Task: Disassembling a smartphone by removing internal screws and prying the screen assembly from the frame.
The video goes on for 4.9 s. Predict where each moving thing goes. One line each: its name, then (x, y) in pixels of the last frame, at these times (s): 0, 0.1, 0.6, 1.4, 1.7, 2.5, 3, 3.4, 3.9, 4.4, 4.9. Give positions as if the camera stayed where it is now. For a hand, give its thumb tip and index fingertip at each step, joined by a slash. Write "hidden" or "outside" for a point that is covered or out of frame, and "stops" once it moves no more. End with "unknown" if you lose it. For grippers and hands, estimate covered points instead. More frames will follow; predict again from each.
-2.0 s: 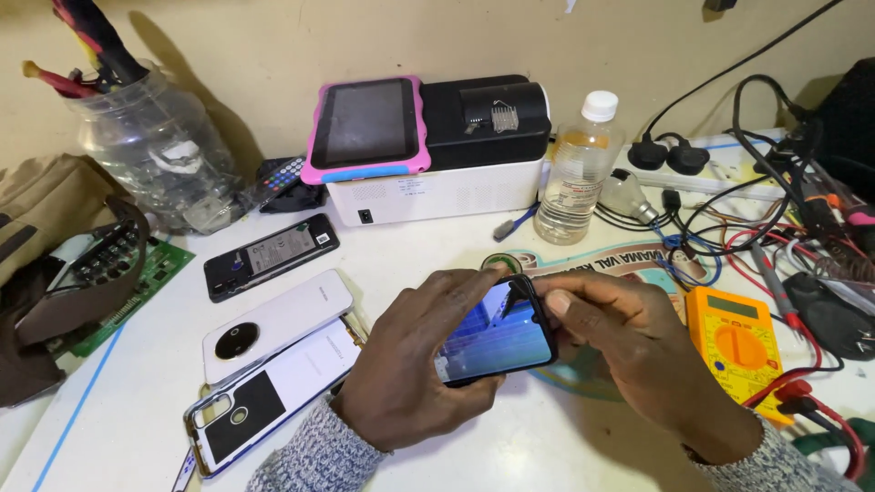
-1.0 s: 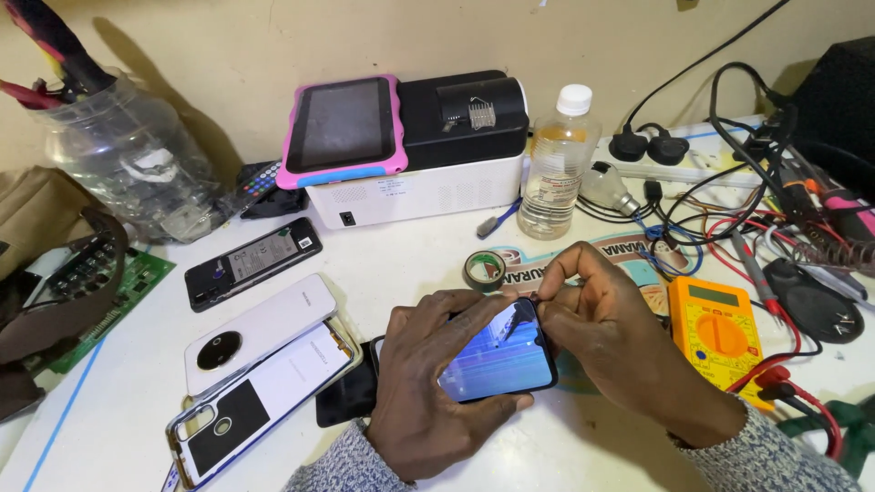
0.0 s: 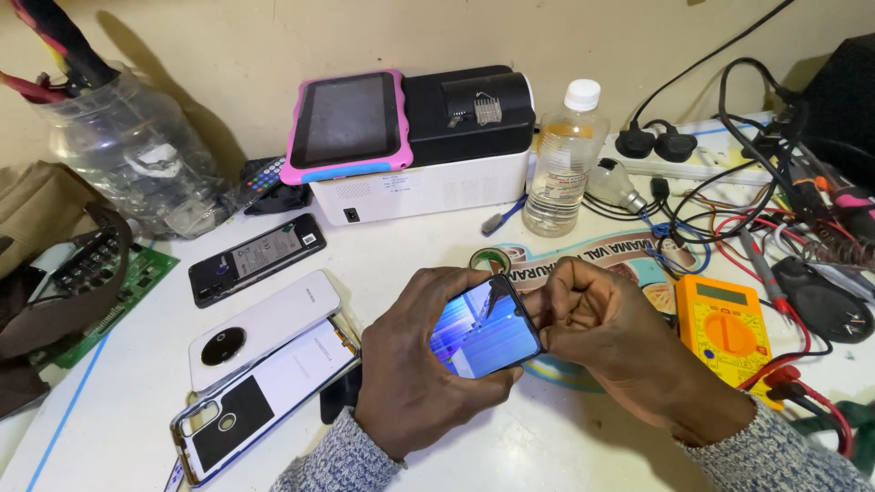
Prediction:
smartphone with damaged screen: (479, 331) (477, 327) (446, 323) (416, 347) (421, 357) (458, 376) (456, 371) (414, 344) (410, 328) stops
black phone mid-frame: hidden hidden hidden (427, 347) (427, 343) hidden hidden (443, 346) (448, 342) (444, 337) (439, 335)
small black camera lens strip: hidden hidden hidden (486, 311) (496, 317) hidden hidden (507, 303) stops
left hand: (510, 374)/(487, 272) (509, 367)/(484, 269) (497, 321)/(434, 267) (406, 271)/(439, 271) (399, 271)/(450, 277) (499, 319)/(457, 308) (495, 308)/(454, 296) (420, 269)/(355, 281) (446, 279)/(361, 283) (428, 271)/(357, 275) (420, 264)/(355, 272)
right hand: (531, 339)/(563, 318) (538, 342)/(576, 324) (515, 328)/(519, 315) (515, 308)/(517, 302) (503, 328)/(513, 324) (514, 298)/(500, 293) (514, 292)/(503, 291) (451, 362)/(423, 358) (456, 370)/(438, 367) (454, 391)/(439, 354) (442, 412)/(430, 339)

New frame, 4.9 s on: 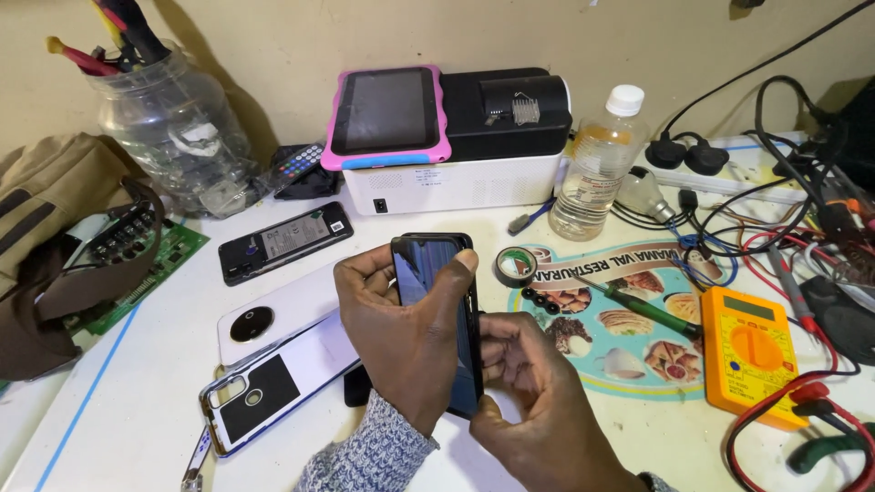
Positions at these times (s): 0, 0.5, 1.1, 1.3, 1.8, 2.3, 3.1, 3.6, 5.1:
smartphone with damaged screen: (444, 317) (422, 316) (403, 316) (417, 324) (470, 354) (476, 363) (478, 368) (479, 346) (458, 329)
black phone mid-frame: (474, 325) (443, 301) (455, 286) (458, 309) (493, 355) (532, 336) (548, 325) (603, 299) (568, 271)
left hand: (463, 254)/(396, 258) (400, 228)/(372, 248) (366, 235)/(416, 232) (378, 243)/(448, 238) (457, 271)/(511, 270) (448, 272)/(470, 279) (440, 275)/(481, 275) (427, 263)/(512, 258) (490, 330)/(526, 291)
right hand: (471, 402)/(461, 330) (465, 395)/(458, 308) (494, 373)/(487, 288) (490, 363)/(498, 270) (465, 373)/(484, 292) (509, 334)/(481, 294) (518, 317)/(514, 312) (606, 259)/(607, 224) (488, 379)/(471, 368)

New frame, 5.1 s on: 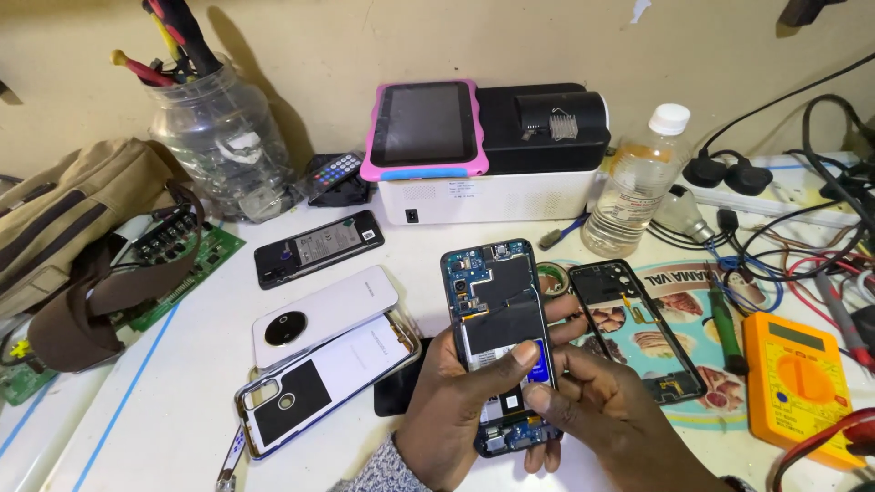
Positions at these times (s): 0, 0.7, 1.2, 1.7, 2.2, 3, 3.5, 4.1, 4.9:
smartphone with damaged screen: (499, 342) (501, 352) (518, 366) (529, 377) (538, 376) (543, 385) (529, 380) (544, 392) (538, 395)
left hand: (540, 345)/(572, 306) (545, 370)/(555, 303) (558, 397)/(565, 338) (583, 409)/(580, 324) (588, 405)/(576, 338) (577, 413)/(578, 352) (568, 433)/(561, 344) (589, 416)/(599, 370) (529, 330)/(567, 355)
right hand: (527, 393)/(507, 380) (559, 373)/(576, 408) (588, 342)/(598, 368) (584, 362)/(611, 353) (586, 354)/(617, 366) (582, 361)/(589, 368) (557, 390)/(551, 335) (581, 331)/(581, 337) (568, 363)/(616, 370)

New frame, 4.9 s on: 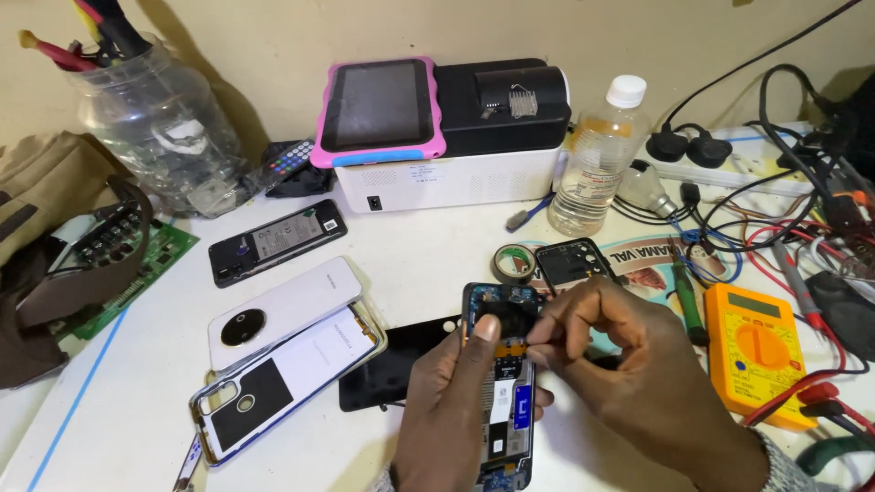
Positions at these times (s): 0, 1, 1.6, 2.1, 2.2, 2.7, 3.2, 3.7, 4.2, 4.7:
smartphone with damaged screen: (503, 385) (491, 380) (487, 379) (492, 380) (493, 381) (483, 378) (485, 378) (486, 377) (479, 376) (470, 365)
left hand: (492, 320)/(532, 342) (468, 301)/(526, 313) (468, 300)/(524, 322) (468, 306)/(526, 324) (469, 306)/(525, 324) (450, 299)/(511, 314) (454, 297)/(510, 317) (466, 300)/(521, 327) (461, 307)/(518, 324) (421, 282)/(468, 288)
right hand: (532, 351)/(579, 356) (521, 362)/(524, 356) (525, 346)/(520, 329) (526, 337)/(526, 330) (525, 336)/(526, 331) (516, 348)/(518, 325) (520, 349)/(513, 322) (519, 364)/(507, 330) (527, 359)/(503, 335) (508, 364)/(489, 314)

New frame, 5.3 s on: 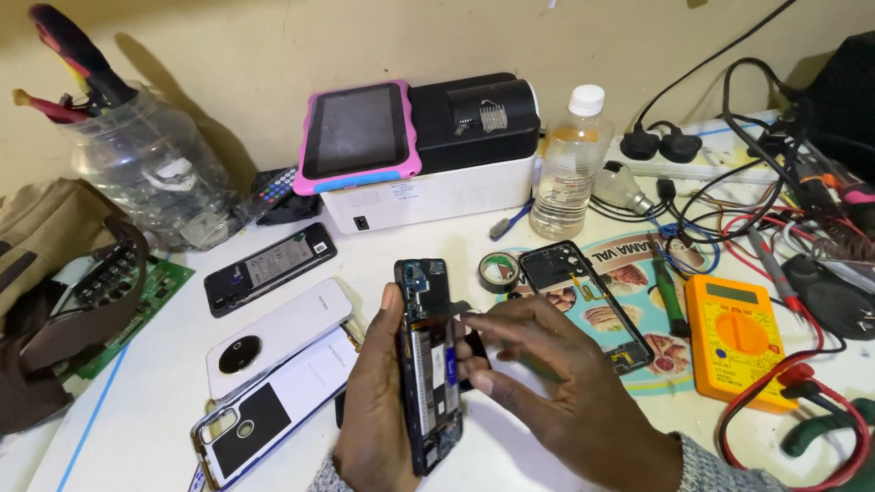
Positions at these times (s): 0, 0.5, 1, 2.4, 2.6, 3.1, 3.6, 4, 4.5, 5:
smartphone with damaged screen: (429, 365) (438, 366) (446, 368) (478, 361) (480, 363) (500, 355) (515, 360) (517, 384) (477, 372) (464, 378)
left hand: (387, 293)/(461, 323) (394, 298)/(403, 301) (428, 408)/(433, 301) (428, 385)/(456, 390) (433, 377)/(458, 394) (468, 406)/(454, 417) (466, 416)/(461, 399) (441, 440)/(439, 423) (430, 393)/(444, 378) (455, 373)/(442, 367)
right hand: (476, 375)/(461, 317) (470, 386)/(470, 366) (475, 391)/(484, 384) (505, 361)/(500, 357) (503, 361)/(506, 360) (527, 380)/(512, 389) (527, 396)/(532, 419) (547, 416)/(581, 401) (515, 377)/(532, 366) (495, 383)/(509, 368)

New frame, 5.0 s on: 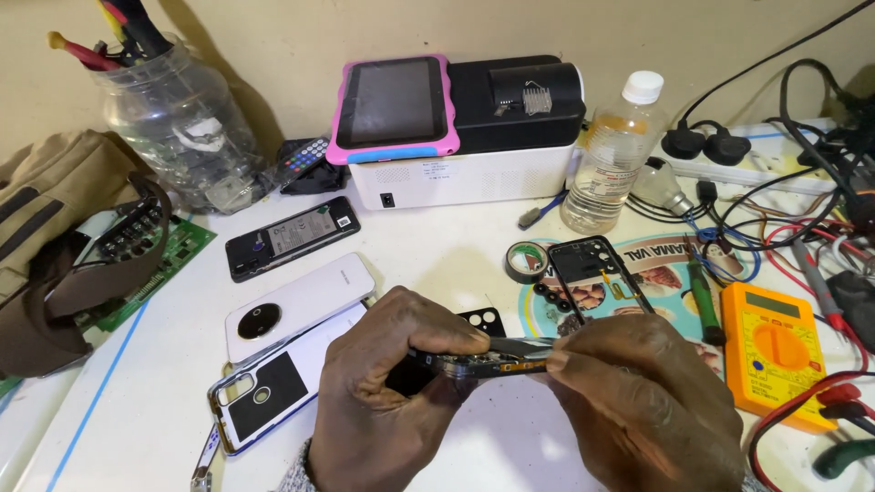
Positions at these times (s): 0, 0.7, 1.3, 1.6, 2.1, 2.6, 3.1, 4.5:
smartphone with damaged screen: (503, 361) (462, 401) (439, 404) (436, 408) (434, 414) (438, 416) (438, 415) (456, 423)
left hand: (494, 355)/(481, 347) (454, 380)/(477, 346) (380, 346)/(460, 319) (390, 324)/(462, 335) (399, 345)/(451, 339) (396, 342)/(458, 358) (398, 342)/(468, 357) (411, 304)/(489, 330)
right hand: (534, 369)/(552, 355) (490, 409)/(520, 394) (479, 422)/(505, 404) (477, 427)/(503, 405) (509, 398)/(502, 405) (493, 424)/(495, 440) (490, 425)/(497, 435) (512, 409)/(531, 419)

